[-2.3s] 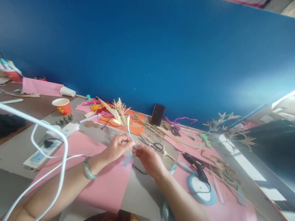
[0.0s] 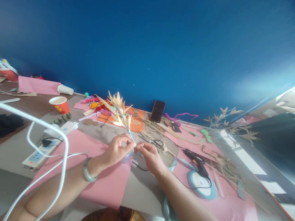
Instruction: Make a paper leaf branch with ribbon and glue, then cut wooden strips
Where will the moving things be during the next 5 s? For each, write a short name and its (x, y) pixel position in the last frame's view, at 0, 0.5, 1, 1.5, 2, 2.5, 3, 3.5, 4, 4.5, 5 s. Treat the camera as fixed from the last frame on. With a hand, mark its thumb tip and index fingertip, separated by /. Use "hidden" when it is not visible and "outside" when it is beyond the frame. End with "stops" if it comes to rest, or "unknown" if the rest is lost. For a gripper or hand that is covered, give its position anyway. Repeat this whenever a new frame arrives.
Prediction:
left hand: (135, 143)/(134, 150) (135, 144)/(132, 149) (136, 145)/(133, 149) (133, 140)/(131, 145) (132, 140)/(130, 145) (131, 140)/(130, 144) (131, 140)/(130, 144) (131, 140)/(130, 144) (131, 140)/(130, 144) (133, 142)/(132, 147) (134, 144)/(132, 149)
right hand: (137, 145)/(137, 152) (137, 148)/(139, 150) (139, 150)/(139, 143) (134, 151)/(141, 134) (167, 131)/(149, 126) (148, 144)/(148, 128) (148, 145)/(154, 146) (148, 145)/(154, 145) (148, 145)/(153, 146) (136, 145)/(137, 148) (137, 147)/(138, 151)

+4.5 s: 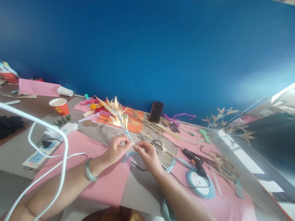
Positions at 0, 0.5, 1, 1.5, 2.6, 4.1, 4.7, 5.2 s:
paper leaf branch with blue ribbon-wrapped stem: (123, 123) (123, 126) (123, 126) (119, 124) (121, 121) (129, 115) (132, 119) (132, 115)
right hand: (135, 145)/(136, 149) (136, 147)/(137, 151) (138, 149)/(137, 150) (134, 148)/(137, 146) (135, 147)/(134, 153) (135, 147)/(134, 151) (130, 151)/(133, 153) (130, 151)/(130, 156)

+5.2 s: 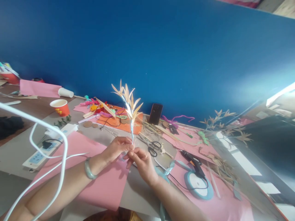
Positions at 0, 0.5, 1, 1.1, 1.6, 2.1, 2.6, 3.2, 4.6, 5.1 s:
paper leaf branch with blue ribbon-wrapped stem: (131, 117) (135, 117) (135, 121) (133, 120) (138, 124) (146, 123) (140, 121) (155, 129) (146, 125) (145, 124)
left hand: (134, 147)/(130, 149) (133, 144)/(134, 148) (136, 147)/(130, 148) (136, 149)/(131, 149) (138, 153)/(132, 154) (136, 147)/(138, 152) (138, 151)/(138, 156) (138, 154)/(134, 156) (136, 145)/(137, 154) (138, 149)/(139, 158)
right hand: (129, 152)/(129, 157) (131, 151)/(130, 156) (136, 147)/(137, 146) (137, 145)/(137, 145) (135, 146)/(136, 150) (140, 143)/(140, 146) stops

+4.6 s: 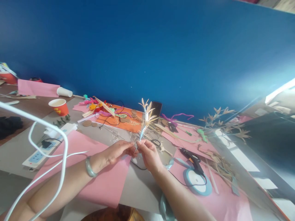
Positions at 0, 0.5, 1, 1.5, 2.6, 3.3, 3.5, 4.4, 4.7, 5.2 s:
paper leaf branch with blue ribbon-wrapped stem: (145, 123) (144, 122) (147, 122) (146, 120) (141, 119) (146, 122) (143, 121) (137, 123) (144, 130) (144, 130)
left hand: (135, 143)/(137, 152) (137, 147)/(138, 156) (137, 151)/(135, 154) (133, 140)/(137, 152) (139, 151)/(139, 156) (135, 143)/(136, 147) (138, 152)/(134, 154) (134, 143)/(132, 146) (137, 148)/(136, 150) (136, 148)/(135, 148)
right hand: (138, 141)/(139, 146) (138, 142)/(139, 147) (139, 141)/(138, 146) (141, 140)/(139, 144) (138, 142)/(136, 145) (139, 141)/(140, 145) (137, 143)/(138, 146) (131, 148)/(134, 149) (136, 143)/(137, 145) (137, 144)/(140, 146)

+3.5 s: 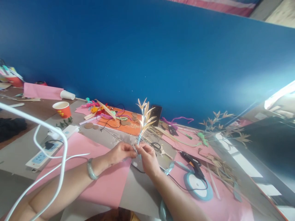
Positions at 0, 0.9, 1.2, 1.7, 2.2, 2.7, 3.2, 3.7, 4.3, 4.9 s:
paper leaf branch with blue ribbon-wrapped stem: (143, 124) (137, 126) (144, 132) (144, 133) (142, 133) (138, 129) (137, 128) (139, 131) (135, 127) (134, 128)
left hand: (138, 154)/(134, 156) (134, 145)/(133, 148) (137, 150)/(136, 152) (137, 151)/(135, 151) (137, 149)/(135, 150) (134, 145)/(132, 146) (133, 145)/(131, 144) (134, 147)/(133, 147) (134, 145)/(132, 145) (134, 144)/(132, 147)
right hand: (137, 145)/(138, 149) (131, 150)/(135, 152) (137, 146)/(138, 147) (137, 147)/(140, 148) (138, 149)/(139, 151) (138, 151)/(135, 147) (144, 150)/(141, 149) (138, 151)/(137, 147) (144, 151)/(142, 146) (137, 153)/(145, 140)

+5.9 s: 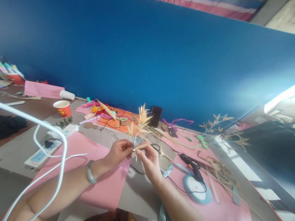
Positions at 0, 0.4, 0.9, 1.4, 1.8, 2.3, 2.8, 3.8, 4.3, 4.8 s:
paper leaf branch with blue ribbon-wrapped stem: (138, 131) (136, 128) (135, 127) (134, 129) (136, 130) (135, 129) (137, 130) (139, 130) (137, 130) (132, 131)
left hand: (136, 149)/(133, 150) (135, 147)/(132, 148) (135, 148)/(132, 147) (124, 133)/(127, 138) (129, 138)/(127, 140) (129, 141)/(128, 141) (130, 141)/(130, 138) (130, 139)/(131, 141) (128, 138)/(129, 137) (122, 129)/(127, 133)
right hand: (137, 149)/(137, 151) (147, 144)/(143, 146) (132, 150)/(132, 151) (133, 148)/(134, 153) (133, 149)/(136, 155) (132, 149)/(134, 155) unknown

